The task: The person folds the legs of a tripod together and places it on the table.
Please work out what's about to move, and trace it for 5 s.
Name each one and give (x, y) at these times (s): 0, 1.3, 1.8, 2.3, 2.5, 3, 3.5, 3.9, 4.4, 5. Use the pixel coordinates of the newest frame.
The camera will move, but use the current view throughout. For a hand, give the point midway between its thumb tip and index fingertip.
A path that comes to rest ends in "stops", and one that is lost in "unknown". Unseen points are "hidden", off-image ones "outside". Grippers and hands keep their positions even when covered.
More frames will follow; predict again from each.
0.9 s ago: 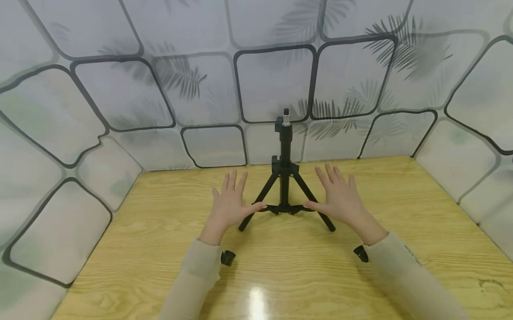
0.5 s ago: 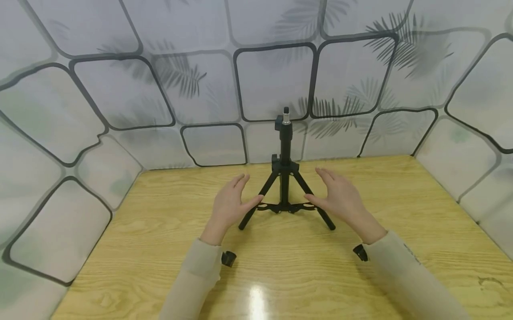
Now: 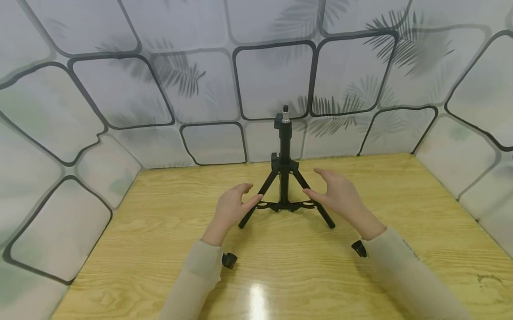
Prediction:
left hand: (258, 190) (257, 205) (256, 205) (258, 205) (258, 204) (259, 203) (263, 200) (266, 196) (270, 193) (273, 191)
right hand: (309, 180) (297, 131) (286, 118) (285, 119) (284, 119) (285, 121) stops

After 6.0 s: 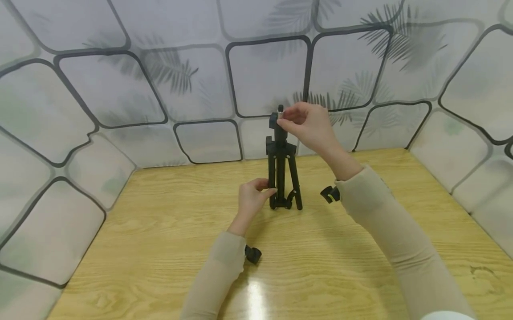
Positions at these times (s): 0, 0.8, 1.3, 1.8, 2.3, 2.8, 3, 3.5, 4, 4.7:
right hand: (281, 120) (287, 126) (293, 163) (293, 175) (291, 175) (289, 174) (289, 174) (291, 174) (295, 170) (296, 170)

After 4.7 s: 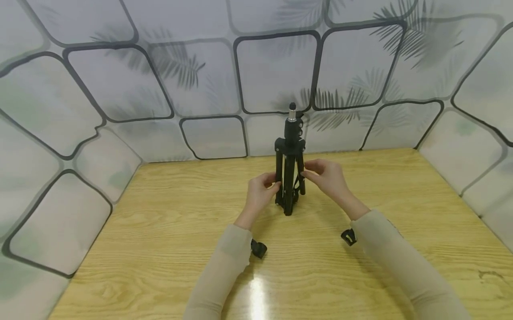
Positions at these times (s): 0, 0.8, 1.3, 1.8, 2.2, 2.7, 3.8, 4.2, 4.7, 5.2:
left hand: (280, 178) (274, 180) (284, 183) (283, 182) (282, 181) (281, 180) (280, 179) (280, 179) (280, 178) (272, 146)
right hand: (302, 169) (302, 173) (301, 176) (300, 176) (298, 175) (296, 175) (289, 188) (291, 200) stops

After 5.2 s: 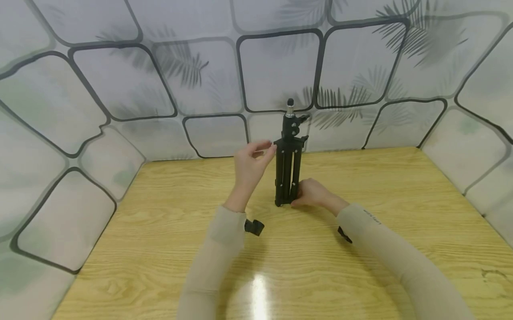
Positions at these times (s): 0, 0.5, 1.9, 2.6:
black tripod: (288, 156) (289, 156) (276, 181) (276, 193)
left hand: (274, 144) (288, 110) (226, 176) (228, 199)
right hand: (293, 202) (293, 202) (324, 182) (322, 185)

